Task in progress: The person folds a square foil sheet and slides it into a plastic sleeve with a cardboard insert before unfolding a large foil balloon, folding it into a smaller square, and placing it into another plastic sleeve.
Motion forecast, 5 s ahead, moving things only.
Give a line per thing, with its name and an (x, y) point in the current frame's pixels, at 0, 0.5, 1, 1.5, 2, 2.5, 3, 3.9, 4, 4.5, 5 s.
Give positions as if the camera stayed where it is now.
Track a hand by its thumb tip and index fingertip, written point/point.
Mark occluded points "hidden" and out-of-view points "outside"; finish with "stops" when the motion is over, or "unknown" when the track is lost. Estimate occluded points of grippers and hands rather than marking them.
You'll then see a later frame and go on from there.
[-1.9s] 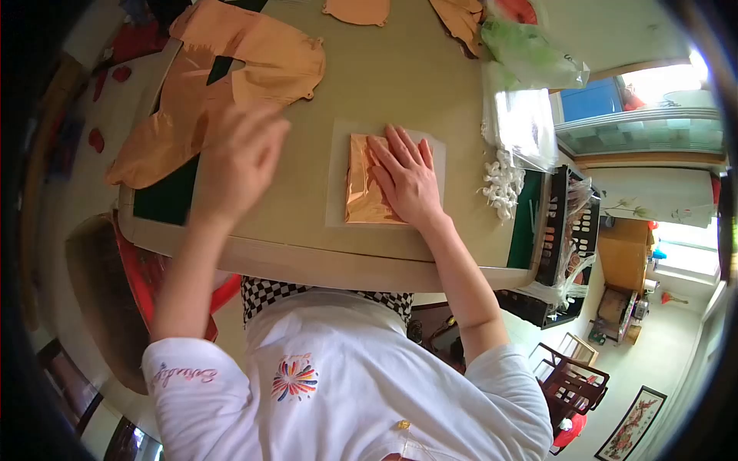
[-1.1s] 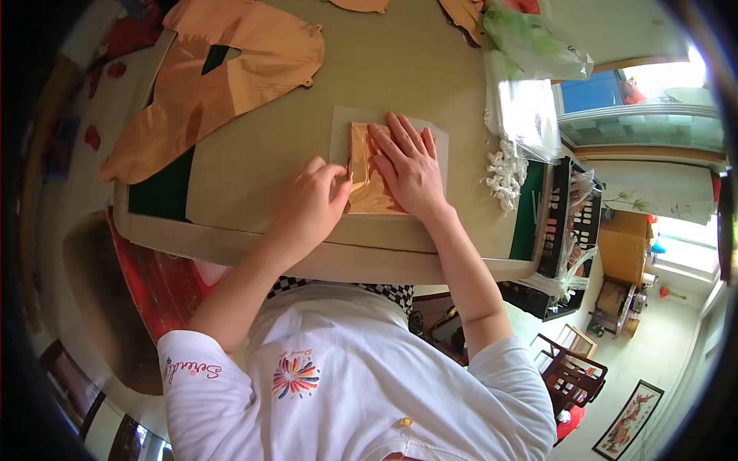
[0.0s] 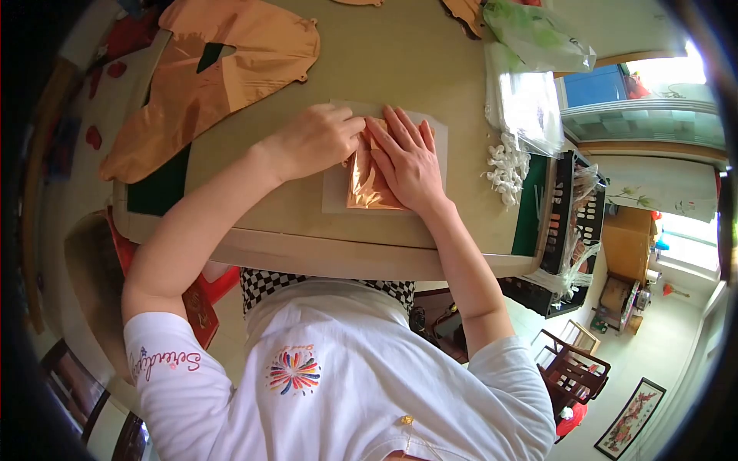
left hand: (344, 144)/(342, 142) (336, 146)/(331, 145) (347, 151)/(353, 147) (351, 154)/(351, 147) (332, 165)/(345, 151) (333, 167)/(348, 153) (362, 186)/(361, 156) (361, 189)/(361, 154) (372, 179)/(369, 139) (394, 177)/(401, 130) (394, 180)/(402, 132)

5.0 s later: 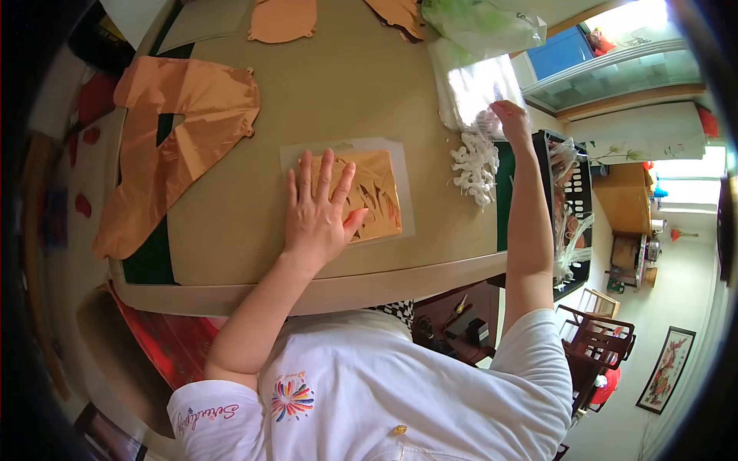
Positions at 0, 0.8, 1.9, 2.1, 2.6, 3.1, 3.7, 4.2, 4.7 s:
clear plastic sleeve with printed warning: (482, 90) (384, 84) (354, 89) (356, 92) stops
right hand: (490, 106)/(491, 105) (423, 115)/(413, 106) (402, 105)/(401, 95) (390, 119)/(393, 109) (382, 128)/(387, 118) (390, 123)/(390, 117) (395, 128)/(394, 124) (386, 134)/(385, 128) (402, 122)/(403, 120)

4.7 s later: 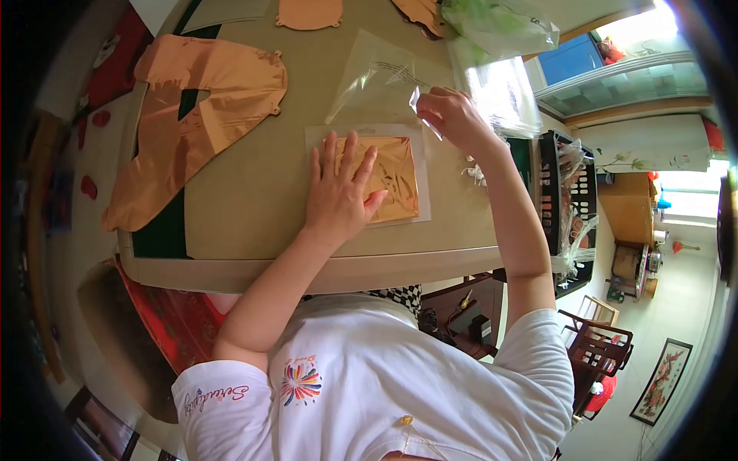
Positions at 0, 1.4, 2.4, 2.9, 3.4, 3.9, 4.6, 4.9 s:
pale cardboard insert: (369, 176) (369, 176) (369, 176) (374, 177) (375, 190) (377, 196) (376, 191) (373, 189)
clear plastic sleeve with printed warning: (384, 81) (394, 99) (394, 99) (394, 99) (394, 99) (383, 107) (372, 110) (368, 108)
left hand: (379, 192)/(374, 148) (379, 190)/(376, 146) (377, 188)/(375, 146) (376, 187)/(373, 144) (329, 140)/(337, 119) (320, 138)/(322, 136) (316, 160)/(320, 155) (320, 158)/(330, 144)
right hand: (423, 111)/(424, 110) (446, 197)/(443, 194) (473, 205)/(467, 202) (416, 187)/(421, 180) (419, 194)/(424, 187) (422, 200)/(426, 192) (421, 197)/(425, 185) (416, 193)/(421, 181)

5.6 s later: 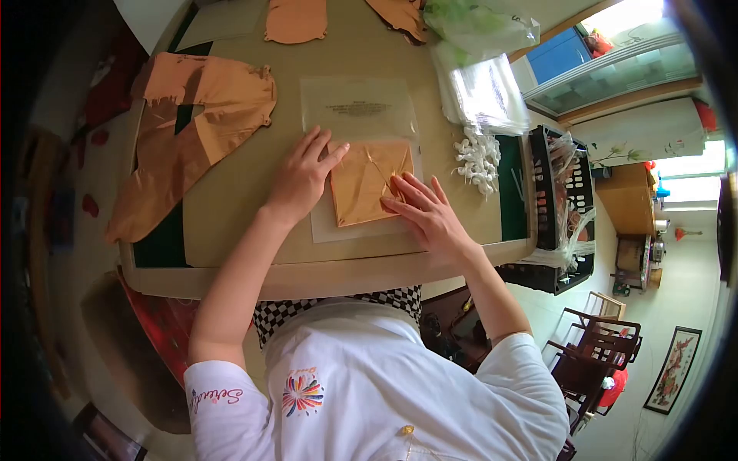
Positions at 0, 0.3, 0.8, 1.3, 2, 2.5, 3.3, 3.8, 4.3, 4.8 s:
folded copper foil square: (372, 182) (374, 181) (375, 199) (375, 194) (376, 196) (353, 174) (355, 177) (358, 168) (355, 162) (367, 169)
pale cardboard insert: (367, 188) (369, 187) (370, 205) (370, 198) (369, 200) (339, 175) (345, 180) (350, 172) (349, 165) (360, 170)
clear plastic sleeve with printed warning: (357, 113) (359, 117) (359, 137) (353, 132) (347, 131) (327, 136) (339, 134) (352, 149) (355, 165) (362, 168)
left hand: (321, 162)/(344, 146) (321, 162)/(342, 148) (322, 178)/(343, 164) (320, 175)/(342, 160) (319, 175)/(340, 161) (306, 187)/(299, 158) (354, 169)/(359, 160) (357, 200)/(358, 188) (362, 212)/(370, 204) (362, 260)/(364, 232)
right hand: (407, 221)/(385, 199) (433, 215)/(436, 207) (456, 229)/(451, 229) (453, 225)/(450, 223) (409, 241)/(396, 220) (390, 209)/(374, 189) (383, 221)/(364, 198) (368, 230)/(358, 211) (358, 215)/(355, 203) (364, 225)/(366, 217)

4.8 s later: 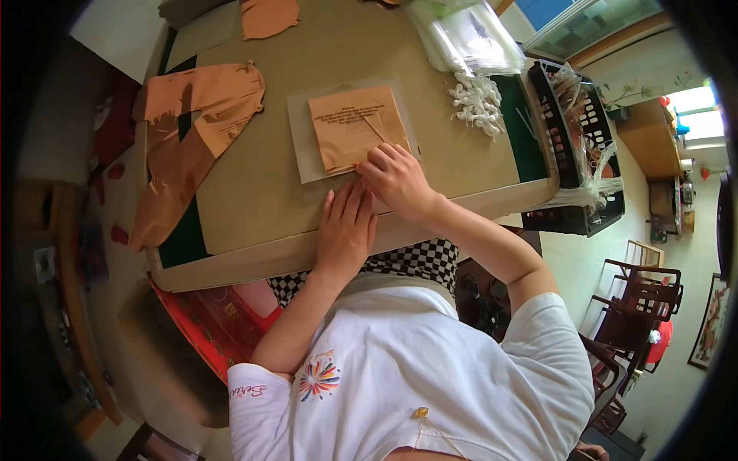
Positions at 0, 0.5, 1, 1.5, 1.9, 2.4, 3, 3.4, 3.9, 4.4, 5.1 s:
folded copper foil square: (359, 128) (342, 140) (354, 139) (355, 139) (356, 135) (355, 129) (353, 132) (352, 133) (351, 131) (352, 133) (355, 137)
pale cardboard insert: (353, 130) (338, 145) (348, 141) stops
clear plastic sleeve with printed warning: (351, 126) (335, 139) (347, 135) stops
small white ribbon bundle: hidden hidden hidden hidden hidden hidden (455, 155) (359, 183) hidden hidden hidden
left hand: (373, 219)/(369, 190) (362, 218)/(364, 196) (354, 181)/(356, 152) (355, 180)/(355, 150) (347, 181)/(354, 145) (348, 168)/(350, 145) (346, 168)/(350, 145) (349, 167)/(349, 144) (346, 169)/(350, 145) (346, 180)/(356, 146) (342, 186)/(354, 147)
right hand: (368, 183)/(367, 174) (388, 197)/(376, 182) (390, 199)/(375, 178) (398, 204)/(378, 181) (388, 199)/(370, 173) (495, 131)/(499, 127) (462, 164)/(462, 157) (369, 232)/(354, 209) (356, 204)/(351, 174) (361, 213)/(354, 183) (387, 232)/(373, 211)

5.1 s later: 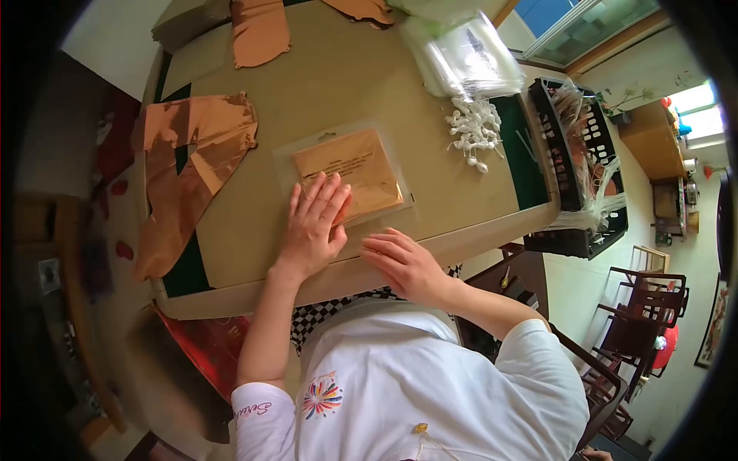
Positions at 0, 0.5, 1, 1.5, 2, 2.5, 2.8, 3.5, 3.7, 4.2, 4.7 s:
thin translucent straw: (525, 144) (525, 144) (525, 144) (525, 144) (521, 144) (418, 216) (408, 204) (399, 194) hidden hidden hidden
left hand: (337, 224)/(348, 185) (335, 221)/(351, 190) (356, 226)/(353, 193) (367, 205)/(366, 172) (370, 218)/(369, 181) unknown
right hand: (382, 270)/(367, 251) (347, 237)/(347, 206) (526, 175)/(524, 167) (496, 175)/(493, 168) (525, 153)/(529, 150) (431, 230)/(435, 226) (417, 220)/(422, 214) (421, 226)/(414, 212) (409, 193)/(419, 184) (407, 190)/(415, 191) (410, 199)/(410, 203)

